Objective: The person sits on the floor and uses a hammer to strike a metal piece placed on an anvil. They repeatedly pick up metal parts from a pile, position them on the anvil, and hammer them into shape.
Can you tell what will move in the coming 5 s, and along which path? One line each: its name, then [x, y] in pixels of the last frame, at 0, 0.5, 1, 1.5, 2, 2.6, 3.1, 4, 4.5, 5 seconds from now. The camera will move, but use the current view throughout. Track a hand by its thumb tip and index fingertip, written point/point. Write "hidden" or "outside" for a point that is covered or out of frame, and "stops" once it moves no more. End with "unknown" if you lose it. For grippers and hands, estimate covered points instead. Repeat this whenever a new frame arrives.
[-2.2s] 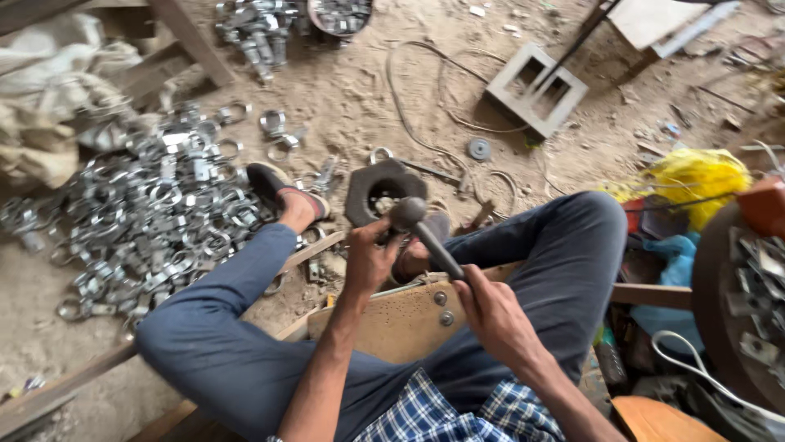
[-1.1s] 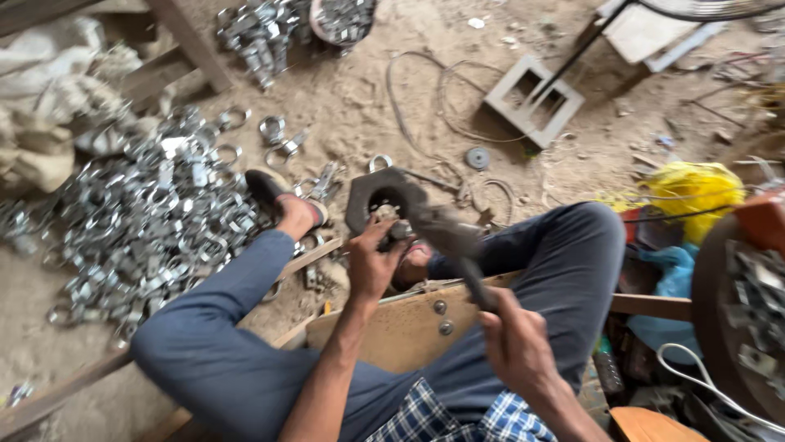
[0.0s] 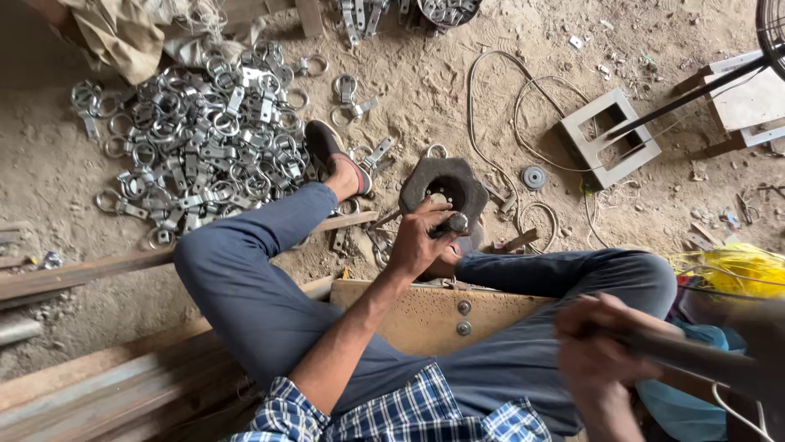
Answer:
ball-peen hammer: [693, 359] [504, 278] [494, 255] [515, 281] [520, 275] [521, 269] [522, 272] [518, 269] [513, 244] [501, 226]
steel punch: [449, 226] [447, 223] [448, 231] [448, 220] [424, 228] [429, 295] [432, 343] stops
small metal plate with hole: hidden hidden hidden hidden [445, 221] [445, 221] [443, 215] [441, 205] [444, 218] [444, 218]
left hand: [463, 232]/[456, 214] [464, 233]/[455, 215] [469, 234]/[457, 214] [462, 213]/[462, 224] [412, 198]/[419, 198] [461, 330]/[461, 322] [450, 228]/[445, 211] [442, 213]/[446, 199] [450, 242]/[441, 178] [452, 244]/[433, 174]
right hand: [564, 309]/[570, 292] [519, 323]/[522, 320] [520, 297]/[524, 300] [525, 320]/[505, 332] [528, 310]/[507, 322] [530, 303]/[508, 315] [528, 303]/[506, 316] [525, 300]/[504, 313] [518, 294]/[515, 297] [506, 271]/[505, 277]

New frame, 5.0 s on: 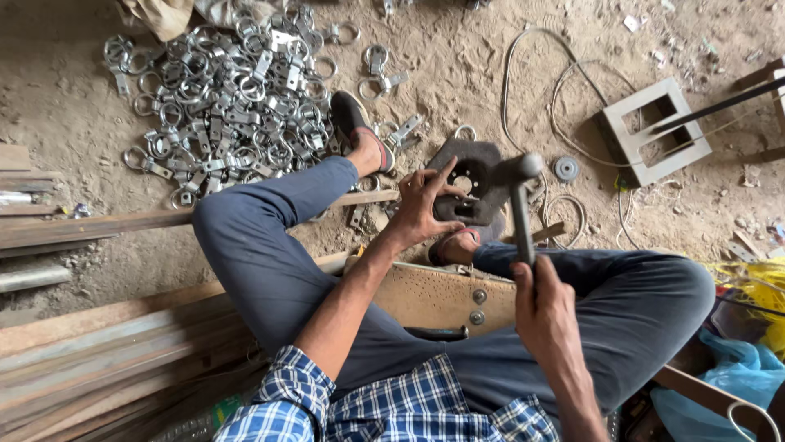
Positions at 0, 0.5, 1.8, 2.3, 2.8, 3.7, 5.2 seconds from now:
ball-peen hammer: [521, 219] [508, 219] [500, 234] [508, 235] [521, 226] [490, 237] [502, 156]
small metal plate with hole: [465, 207] [465, 207] [465, 207] [465, 207] [465, 207] [465, 207] [464, 152]
left hand: [465, 233]/[455, 159] [462, 229]/[450, 158] [461, 235]/[444, 162] [460, 232]/[445, 162] [459, 230]/[445, 159] [462, 229]/[443, 156] [450, 170]/[464, 140]
right hand: [521, 266]/[519, 272] [512, 267]/[510, 276] [500, 275]/[510, 281] [501, 280]/[508, 287] [516, 279]/[520, 285] [491, 284]/[498, 285] [504, 201]/[511, 214]

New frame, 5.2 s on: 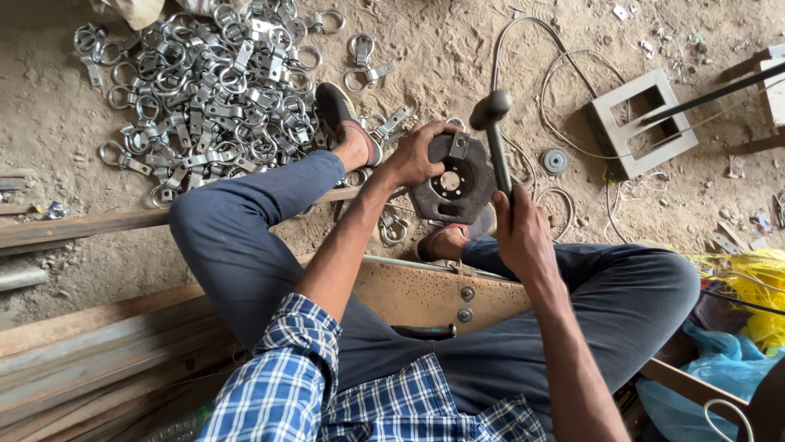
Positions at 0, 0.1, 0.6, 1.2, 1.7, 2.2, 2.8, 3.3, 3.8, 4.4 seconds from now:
ball-peen hammer: [497, 151] [489, 156] [483, 168] [489, 169] [482, 165] [493, 163] [489, 186] [507, 212] [514, 209] [516, 206]
left hand: [444, 165]/[458, 134] [442, 167]/[457, 132] [445, 167]/[458, 134] [444, 169]/[456, 137] [446, 170]/[453, 112] [442, 168]/[456, 132] [444, 167]/[455, 135] [453, 160]/[444, 132] [454, 161]/[446, 136] [463, 164]/[465, 96]
right hand: [498, 197]/[506, 209] [491, 200]/[503, 207] [485, 211]/[496, 209] [494, 210]/[505, 214] [483, 209]/[496, 214] [488, 213]/[498, 214] [490, 231]/[502, 227] [505, 249]/[504, 266] [511, 246]/[506, 258] [512, 245]/[508, 259]

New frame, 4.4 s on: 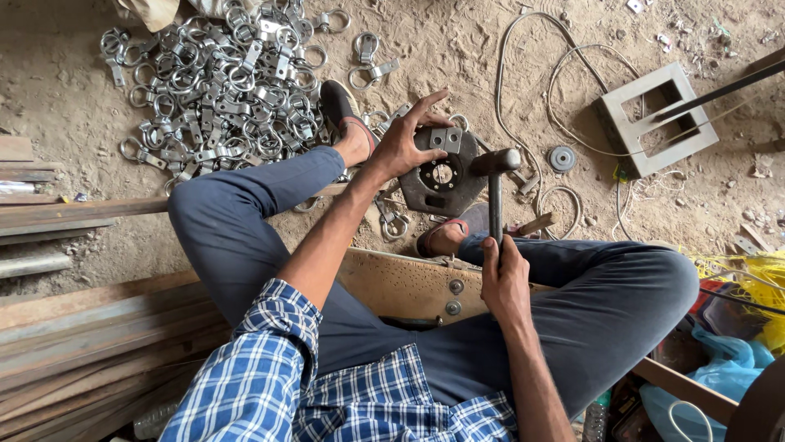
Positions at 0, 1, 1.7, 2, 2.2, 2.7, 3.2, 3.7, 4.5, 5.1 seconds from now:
ball-peen hammer: [495, 199] [476, 181] [461, 174] [460, 206] [462, 210] [457, 213] [456, 212] [462, 214] [464, 211] [469, 184]
small metal plate with hole: [453, 141] [453, 141] [453, 141] [453, 141] [453, 141] [464, 39] hidden hidden hidden hidden
small metal plate with hole: [438, 139] [366, 110] [376, 134] [422, 130] [421, 126] [453, 33] outside [424, 110] [424, 150] [430, 153]
left hand: [447, 158]/[446, 91] [376, 117]/[361, 92] [366, 120]/[375, 117] [442, 139]/[430, 126] [440, 126]/[433, 123] [468, 40]/[462, 44] outside [424, 114]/[427, 101] [421, 146]/[421, 123] [392, 179]/[406, 157]
right hand: [490, 238]/[487, 252] [470, 225]/[482, 223] [462, 219]/[474, 228] [465, 250]/[476, 241] [472, 261]/[487, 241] [472, 256]/[481, 250] [469, 256]/[481, 242] [472, 262]/[483, 243] [472, 251]/[478, 256] [477, 236]/[479, 202]

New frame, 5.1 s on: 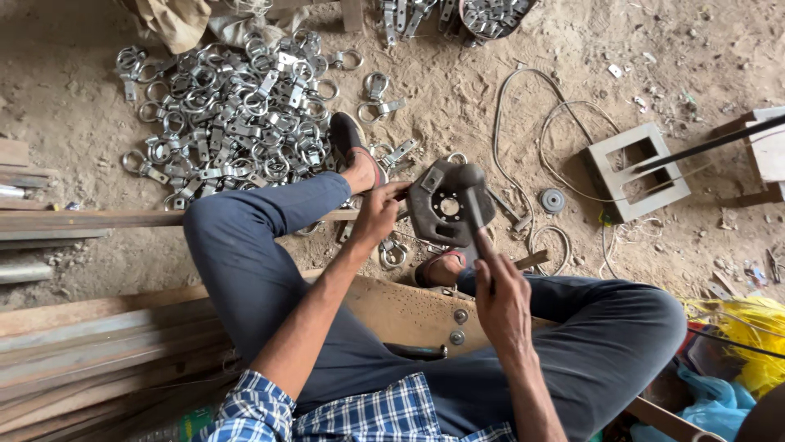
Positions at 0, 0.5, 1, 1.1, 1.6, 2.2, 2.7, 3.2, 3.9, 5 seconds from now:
ball-peen hammer: [473, 211] [441, 205] [469, 221] [471, 222] [492, 216] [481, 210] [452, 209] [463, 209] [483, 215] [483, 215]
small metal plate with hole: [432, 179] [418, 172] [406, 165] [425, 146] hidden hidden hidden hidden hidden hidden
left hand: [394, 203]/[408, 182] [401, 208]/[407, 192] [426, 163]/[420, 161] [429, 149]/[424, 149] [498, 37]/[487, 51] [409, 189]/[407, 178] [401, 179]/[403, 175] [409, 177]/[408, 171] [410, 183]/[408, 165] [401, 169]/[395, 152]
right hand: [482, 262]/[485, 229] [457, 250]/[456, 218] [476, 267]/[478, 234] [474, 269]/[475, 235] [479, 271]/[480, 236] [471, 263]/[483, 227] [455, 263]/[468, 219] [460, 270]/[478, 228] [516, 195]/[502, 188] [506, 193]/[514, 180]

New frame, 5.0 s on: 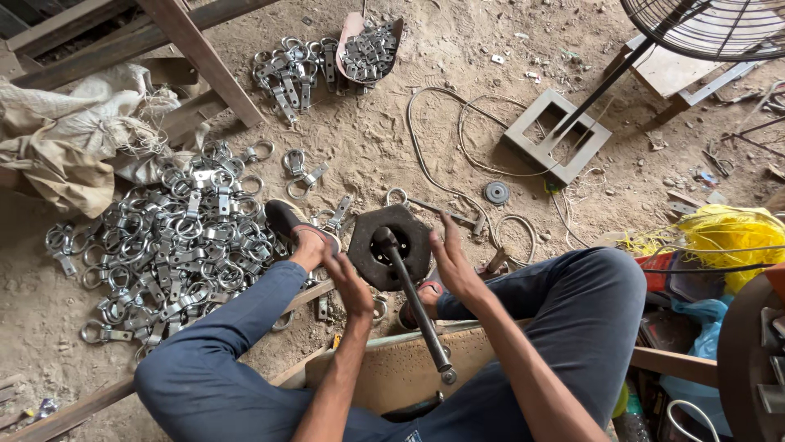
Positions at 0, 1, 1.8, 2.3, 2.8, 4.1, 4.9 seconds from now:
left hand: [333, 255]/[324, 237] [399, 308]/[400, 275] [415, 358]/[416, 346] [333, 222]/[333, 211] [328, 212]/[330, 203] stops
right hand: [435, 235]/[440, 213] [395, 421]/[379, 322] [392, 420]/[368, 369] [370, 404]/[334, 346] [450, 427]/[334, 350] [425, 424]/[423, 426] outside/[362, 359]

